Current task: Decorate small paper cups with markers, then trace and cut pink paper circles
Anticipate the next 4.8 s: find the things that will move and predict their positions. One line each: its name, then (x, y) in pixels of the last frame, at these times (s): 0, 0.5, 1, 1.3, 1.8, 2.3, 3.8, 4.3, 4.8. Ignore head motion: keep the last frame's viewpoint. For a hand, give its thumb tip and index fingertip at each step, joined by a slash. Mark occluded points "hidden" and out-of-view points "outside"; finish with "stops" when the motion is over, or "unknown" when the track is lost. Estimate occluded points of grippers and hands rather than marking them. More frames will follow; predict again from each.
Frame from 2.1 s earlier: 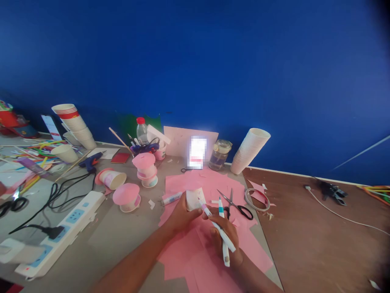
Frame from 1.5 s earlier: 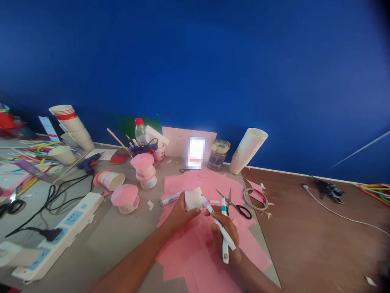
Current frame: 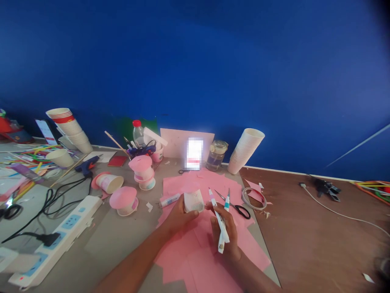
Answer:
small white paper cup: (194, 202) (194, 203) (195, 203) (195, 200) (194, 200) (192, 199) (193, 199) (192, 199) (206, 189)
white marker with pink band: (219, 217) (219, 212) (219, 213) (219, 213) (216, 220) (214, 224) (215, 228) stops
white marker with teal band: (224, 223) (224, 218) (224, 219) (224, 219) (221, 227) (220, 231) stops
left hand: (200, 210)/(195, 199) (200, 212)/(197, 199) (201, 212)/(199, 201) (198, 208)/(196, 195) (200, 208)/(198, 199) (199, 206)/(196, 202) (199, 205)/(196, 203) (197, 204)/(194, 195) (188, 209)/(187, 195)
right hand: (214, 217)/(213, 208) (212, 213)/(215, 202) (213, 214)/(214, 203) (213, 215)/(215, 203) (210, 222)/(211, 210) (208, 229)/(208, 214) (210, 230)/(207, 215) stops

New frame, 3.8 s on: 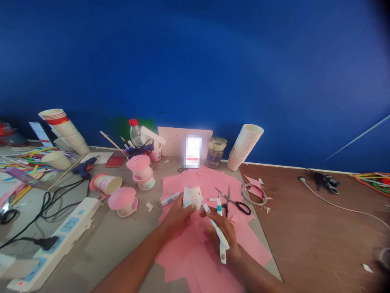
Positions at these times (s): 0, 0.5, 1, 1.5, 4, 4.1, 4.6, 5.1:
small white paper cup: (193, 198) (192, 198) (206, 187) stops
white marker with pink band: (216, 225) (216, 226) (217, 228) (217, 228) (216, 224) (207, 209) (190, 192) (200, 212)
white marker with teal band: (221, 230) (222, 231) (222, 231) (222, 231) hidden (222, 226) (223, 203) (218, 201)
left hand: (199, 204)/(196, 202) (197, 202)/(194, 194) (188, 208)/(187, 193) (196, 205)/(192, 197) (195, 214)/(203, 213) (195, 210)/(199, 212) (191, 201)/(184, 190) (189, 202)/(189, 194)

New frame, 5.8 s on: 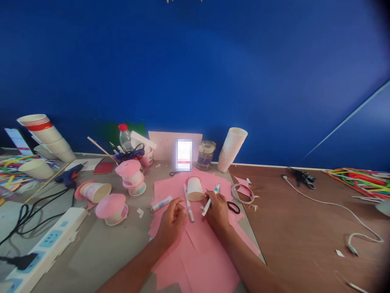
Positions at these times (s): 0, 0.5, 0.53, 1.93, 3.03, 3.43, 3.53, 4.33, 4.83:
small white paper cup: (195, 190) (194, 194) (193, 195) (185, 203) (182, 202) (179, 199) stops
white marker with teal band: (210, 201) (210, 209) (209, 211) (216, 233) (213, 211) (210, 209) stops
left hand: (184, 208)/(184, 201) (184, 207)/(187, 200) (183, 207)/(189, 200) (190, 210)/(191, 205) (186, 207)/(188, 199) (186, 204)/(185, 198) stops
right hand: (205, 196)/(204, 198) (205, 202)/(202, 204) (205, 204)/(201, 205) (211, 232)/(197, 215) (200, 202)/(197, 197) (197, 202)/(196, 200) stops

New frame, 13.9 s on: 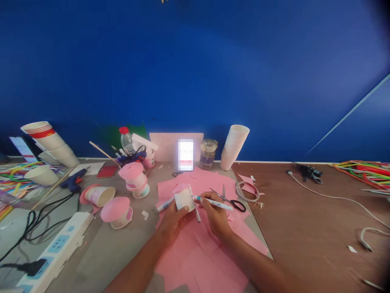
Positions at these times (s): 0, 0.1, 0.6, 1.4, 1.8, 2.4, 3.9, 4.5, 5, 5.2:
white marker with teal band: (214, 203) (214, 203) (216, 202) (215, 204) (213, 211) (209, 212) (216, 202) (212, 213) (215, 206) (215, 206)
right hand: (201, 198)/(201, 199) (201, 198)/(201, 199) (203, 197)/(202, 198) (202, 199)/(202, 199) (199, 205)/(197, 206) (197, 207)/(195, 206) (204, 197)/(204, 198) (198, 207)/(197, 208) (203, 200)/(202, 200) (202, 200)/(202, 201)

